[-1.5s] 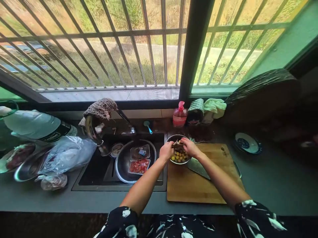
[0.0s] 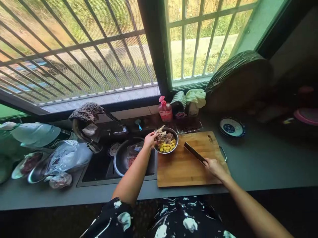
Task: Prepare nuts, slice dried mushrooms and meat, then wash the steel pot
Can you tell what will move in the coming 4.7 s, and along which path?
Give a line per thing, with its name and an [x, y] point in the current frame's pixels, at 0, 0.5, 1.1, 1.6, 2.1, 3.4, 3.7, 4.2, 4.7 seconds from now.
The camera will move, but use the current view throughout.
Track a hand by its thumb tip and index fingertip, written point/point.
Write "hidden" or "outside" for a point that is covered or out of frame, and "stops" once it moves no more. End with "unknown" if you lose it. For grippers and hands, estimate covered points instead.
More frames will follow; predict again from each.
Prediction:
dark steel cleaver: [195, 153] [198, 155] [197, 153] [196, 154] [197, 153] [208, 151] [209, 150] [212, 149] [209, 152]
bunch of long-stemmed dried mushrooms: [160, 135] [163, 139] [160, 132] [162, 138] [159, 136] [196, 157] [196, 153] [198, 158] [195, 158]
left hand: [159, 135]/[158, 133] [161, 140]/[161, 138] [156, 134]/[153, 131] [163, 144]/[165, 141] [156, 140]/[154, 136] [193, 162]/[196, 158] [198, 153]/[197, 152] [208, 158]/[209, 158] [211, 160]/[214, 158]
right hand: [205, 162]/[204, 163] [208, 164]/[207, 166] [206, 164]/[206, 158] [206, 165]/[206, 158] [208, 164]/[207, 157] [217, 162]/[215, 163] [217, 162]/[215, 164] [221, 160]/[220, 163] [219, 163]/[220, 165]

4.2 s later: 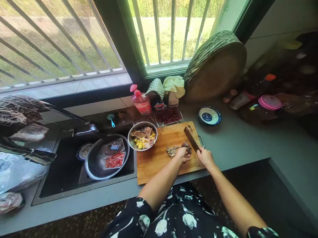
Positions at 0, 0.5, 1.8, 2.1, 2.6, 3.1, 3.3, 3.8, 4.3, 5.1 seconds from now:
dark steel cleaver: [191, 139] [188, 143] [183, 139] [187, 141] [184, 141] [187, 144] [187, 144] [185, 141] [179, 141] [186, 143]
bunch of long-stemmed dried mushrooms: [178, 150] [174, 151] stops
left hand: [187, 149]/[188, 149] [190, 151]/[192, 149] [187, 151]/[189, 148] [185, 151]/[188, 148] [185, 152]/[187, 148] [185, 152]/[187, 148] [185, 153]/[188, 148] [185, 153]/[187, 148] [186, 153]/[188, 149] [182, 153]/[185, 150]
right hand: [199, 150]/[198, 152] [197, 153]/[198, 154] [191, 148]/[193, 148] [193, 149]/[195, 149] [193, 152]/[195, 153] [194, 154]/[196, 155] [195, 154]/[196, 154] [194, 151]/[194, 151] [191, 149]/[191, 149] [196, 152]/[197, 151]

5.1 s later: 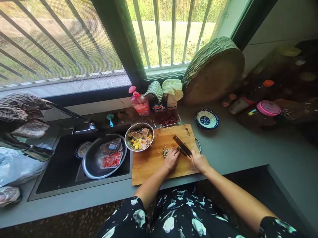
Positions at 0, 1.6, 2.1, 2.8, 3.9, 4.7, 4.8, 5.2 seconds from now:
dark steel cleaver: [182, 145] [183, 150] [184, 144] [192, 136] [181, 146] [170, 149] [170, 147] [173, 148]
bunch of long-stemmed dried mushrooms: [167, 153] [168, 152] [168, 152] [171, 152] [171, 152] [171, 155] [172, 155] [175, 155]
left hand: [178, 156]/[181, 153] [179, 154]/[182, 151] [181, 154]/[183, 150] [184, 150]/[183, 148] [172, 154]/[171, 153] [173, 159]/[174, 155] [173, 159]/[173, 154] [175, 160]/[176, 154]
right hand: [191, 155]/[192, 154] [193, 160]/[192, 159] [192, 155]/[193, 153] [196, 148]/[199, 147] [186, 159]/[188, 157] [183, 160]/[182, 160] [179, 155]/[179, 154] [182, 157]/[183, 155]

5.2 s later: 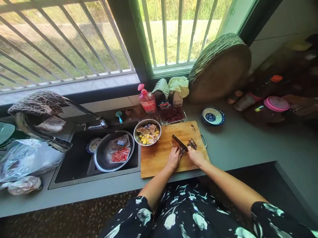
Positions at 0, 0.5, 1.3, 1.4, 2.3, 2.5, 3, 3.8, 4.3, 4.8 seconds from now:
dark steel cleaver: [180, 143] [180, 145] [180, 148] [176, 146] [178, 148] [180, 152] [183, 146] [172, 143] [191, 138] [186, 144]
bunch of long-stemmed dried mushrooms: [181, 150] [180, 150] [180, 152] [180, 151] [180, 150] [179, 153] [178, 153] [181, 146] [187, 148] [189, 144]
left hand: [182, 154]/[182, 149] [180, 155]/[181, 150] [179, 154]/[180, 151] [178, 154]/[180, 151] [177, 153]/[179, 151] [177, 154]/[178, 151] [174, 152]/[175, 148] [174, 152]/[176, 151] [185, 152]/[187, 151] [146, 130]/[148, 128]

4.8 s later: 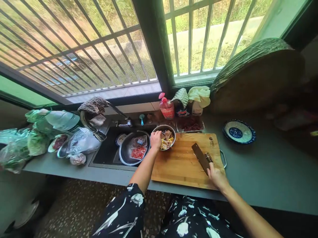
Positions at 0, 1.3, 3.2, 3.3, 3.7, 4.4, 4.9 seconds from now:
dark steel cleaver: [201, 157] [201, 157] [185, 149] [190, 153] [189, 154] [184, 149] [189, 157]
small dark clump of dried mushrooms: [162, 136] [189, 153] [189, 160] [192, 163] [189, 163] stops
left hand: [161, 135]/[163, 134] [192, 156]/[193, 155] [191, 167]/[193, 163] [191, 167]/[193, 163] [189, 167]/[190, 162] [187, 162]/[189, 160] [187, 165]/[188, 162]
right hand: [208, 169]/[209, 167] [207, 170]/[210, 168] [196, 165]/[195, 164] [197, 165]/[197, 164] [196, 166]/[197, 164] [190, 162]/[192, 160] [196, 170]/[196, 169]

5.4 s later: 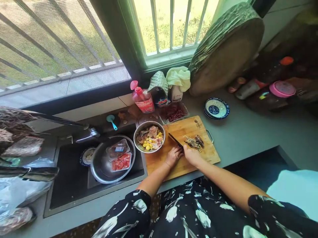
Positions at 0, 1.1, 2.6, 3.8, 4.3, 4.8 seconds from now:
dark steel cleaver: [176, 141] [177, 145] [183, 142] [186, 145] [191, 143] [191, 144]
small dark clump of dried mushrooms: [180, 151] [180, 153] [186, 147] hidden hidden hidden
pale piece of meat: hidden hidden [153, 135] [152, 135] [149, 135] [182, 150]
left hand: [183, 155]/[183, 151] [182, 156]/[182, 153] [186, 154]/[187, 151] [155, 141]/[156, 140] [151, 134]/[149, 133] [183, 151]/[182, 147]
right hand: [187, 151]/[186, 149] [190, 156]/[188, 155] [193, 153]/[194, 151] [193, 155]/[193, 151] [197, 152]/[198, 150] [198, 155]/[199, 151]

